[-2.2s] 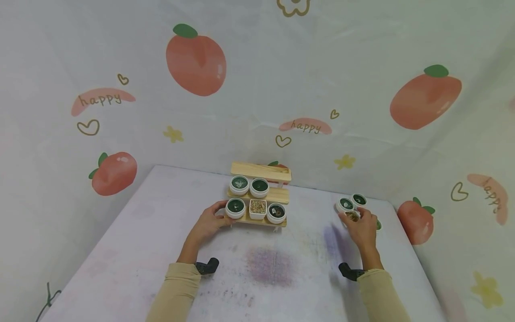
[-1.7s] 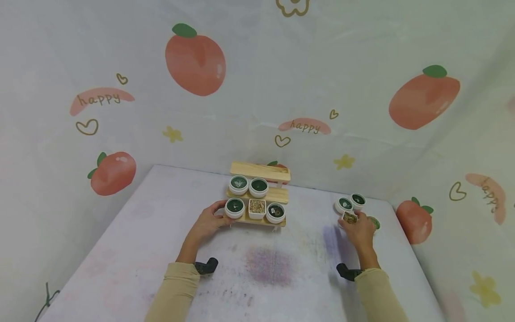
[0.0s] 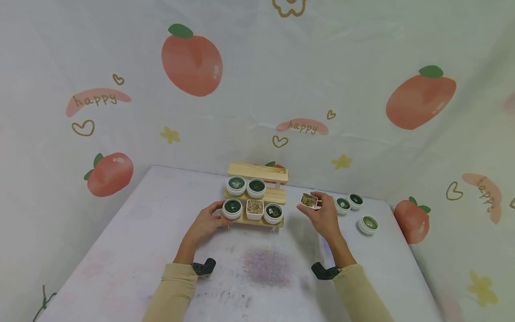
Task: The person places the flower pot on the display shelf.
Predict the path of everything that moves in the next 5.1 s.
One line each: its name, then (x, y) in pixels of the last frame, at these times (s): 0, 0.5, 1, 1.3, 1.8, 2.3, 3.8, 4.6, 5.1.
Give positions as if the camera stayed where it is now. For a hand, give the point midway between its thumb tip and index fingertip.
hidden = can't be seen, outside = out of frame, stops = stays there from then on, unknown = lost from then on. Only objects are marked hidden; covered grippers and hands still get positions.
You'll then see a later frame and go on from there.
square white pot with tan filling: (309, 202) (292, 195) (281, 191) (280, 188) stops
right hand: (304, 201) (286, 194) (279, 190) (277, 189) (274, 189) (279, 189) (337, 204) (341, 206) (344, 207)

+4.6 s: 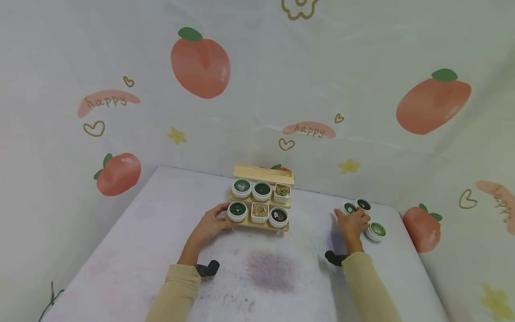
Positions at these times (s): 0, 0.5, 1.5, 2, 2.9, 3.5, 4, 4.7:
round white pot with teal-green top: (349, 208) (348, 209) (335, 201) (323, 188) (283, 171) (260, 166) (248, 164) (245, 163)
right hand: (348, 211) (351, 212) (336, 202) (322, 189) (281, 172) (257, 166) (247, 163) (244, 161)

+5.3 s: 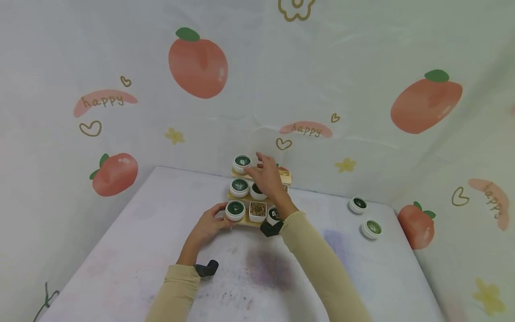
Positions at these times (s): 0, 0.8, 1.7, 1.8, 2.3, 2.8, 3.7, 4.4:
right hand: (248, 160) (287, 172) (335, 192) (339, 195) (358, 212) (369, 220) (370, 228) (370, 224)

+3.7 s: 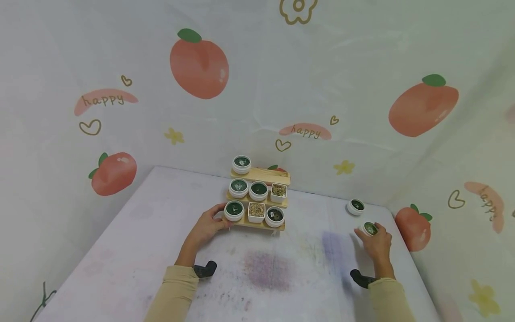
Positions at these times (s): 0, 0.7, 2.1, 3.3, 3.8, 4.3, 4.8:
round white pot with light green top: (370, 229) (368, 225) (331, 195) (286, 172) (270, 170) (263, 167) (261, 166)
right hand: (368, 229) (368, 225) (329, 193) (285, 172) (269, 169) (262, 166) (262, 164)

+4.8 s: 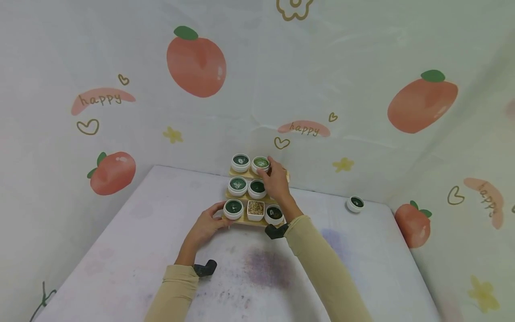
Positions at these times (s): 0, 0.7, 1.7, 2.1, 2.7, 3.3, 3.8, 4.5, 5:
right hand: (261, 163) (269, 170) (309, 188) (329, 197) (348, 205) (356, 202) (357, 207) stops

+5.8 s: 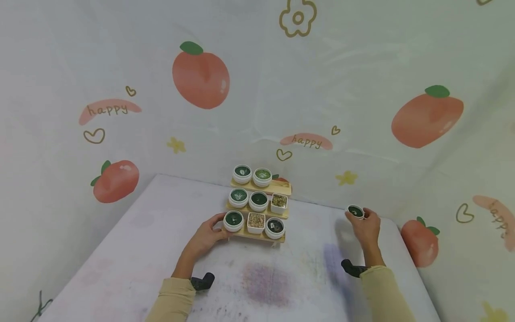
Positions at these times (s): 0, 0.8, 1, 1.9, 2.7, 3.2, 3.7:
round white pot with dark green top: (355, 213) (333, 201) (327, 197) (292, 186) (284, 180) stops
right hand: (356, 213) (333, 200) (326, 197) (293, 187) (285, 180) stops

